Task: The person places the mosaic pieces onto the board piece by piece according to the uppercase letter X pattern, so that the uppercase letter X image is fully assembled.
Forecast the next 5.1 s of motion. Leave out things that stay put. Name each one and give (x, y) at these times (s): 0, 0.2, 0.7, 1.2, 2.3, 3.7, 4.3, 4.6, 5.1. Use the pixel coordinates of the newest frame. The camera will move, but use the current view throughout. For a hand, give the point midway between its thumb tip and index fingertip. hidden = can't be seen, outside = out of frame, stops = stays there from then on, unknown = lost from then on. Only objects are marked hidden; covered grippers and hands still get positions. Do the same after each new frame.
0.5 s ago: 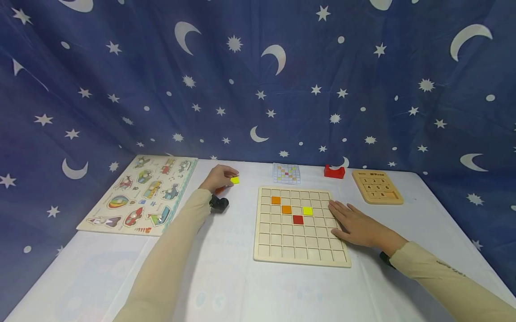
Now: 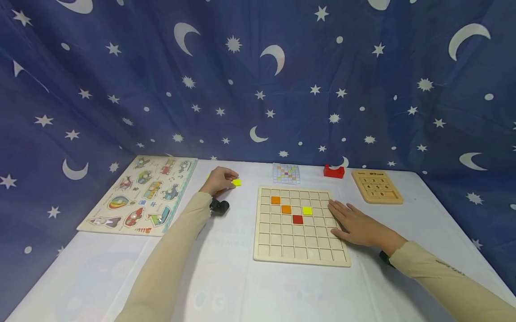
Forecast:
yellow square mosaic tile: (237, 182) (237, 182) (237, 183) (241, 181) (283, 182) (314, 201) stops
left hand: (235, 182) (235, 182) (235, 183) (239, 182) (281, 183) (312, 202) (314, 203) (312, 202) (292, 192)

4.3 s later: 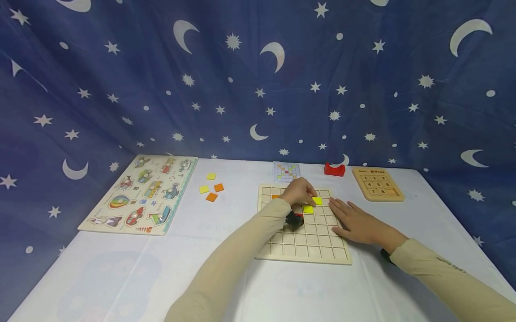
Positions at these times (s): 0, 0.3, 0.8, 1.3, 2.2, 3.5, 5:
orange square mosaic tile: (218, 188) (218, 188) (218, 188) (218, 188) (218, 188) (223, 188) (230, 189)
left hand: (315, 202) (313, 200) (293, 191) (260, 181) (217, 182) (222, 188) (229, 190)

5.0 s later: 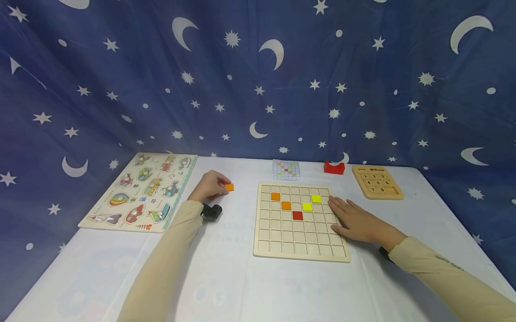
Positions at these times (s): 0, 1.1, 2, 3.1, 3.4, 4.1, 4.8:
orange square mosaic tile: (229, 187) (233, 186) (264, 186) (301, 213) (307, 218) (310, 225) (311, 225)
left hand: (228, 188) (232, 187) (263, 187) (299, 214) (305, 220) (307, 227) (307, 226)

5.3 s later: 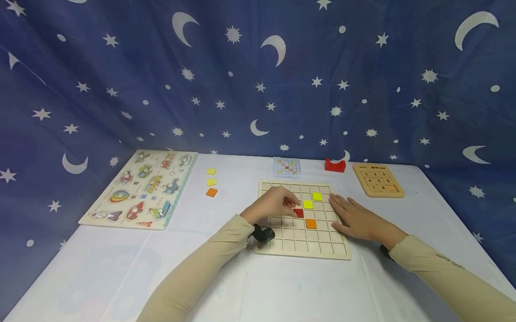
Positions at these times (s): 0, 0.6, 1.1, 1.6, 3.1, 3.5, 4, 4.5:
orange square mosaic tile: (212, 192) (212, 192) (212, 192) hidden (219, 189) (222, 189) (227, 189) (227, 189)
left hand: (297, 212) (259, 185) (231, 181) (220, 189) (220, 190) (222, 189) stops

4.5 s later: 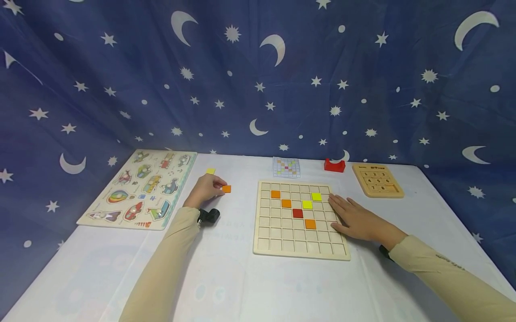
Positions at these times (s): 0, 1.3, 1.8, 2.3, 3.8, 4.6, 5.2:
orange square mosaic tile: (227, 189) (231, 183) (244, 179) (262, 185) (316, 220) (320, 232) (324, 235)
left hand: (224, 189) (230, 184) (243, 180) (261, 187) (313, 221) (318, 234) (321, 236)

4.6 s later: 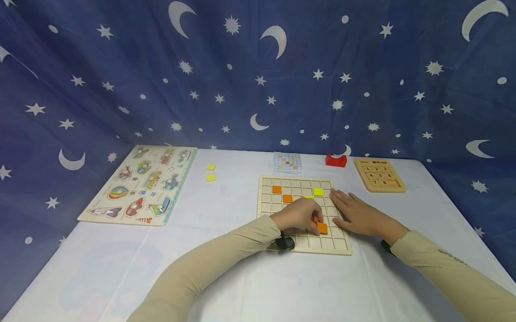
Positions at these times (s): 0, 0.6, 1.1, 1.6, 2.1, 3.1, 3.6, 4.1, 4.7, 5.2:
left hand: (319, 229) (322, 232) (322, 229) (322, 227) (311, 209) (239, 158) (220, 157) (213, 161) (214, 168) (221, 172)

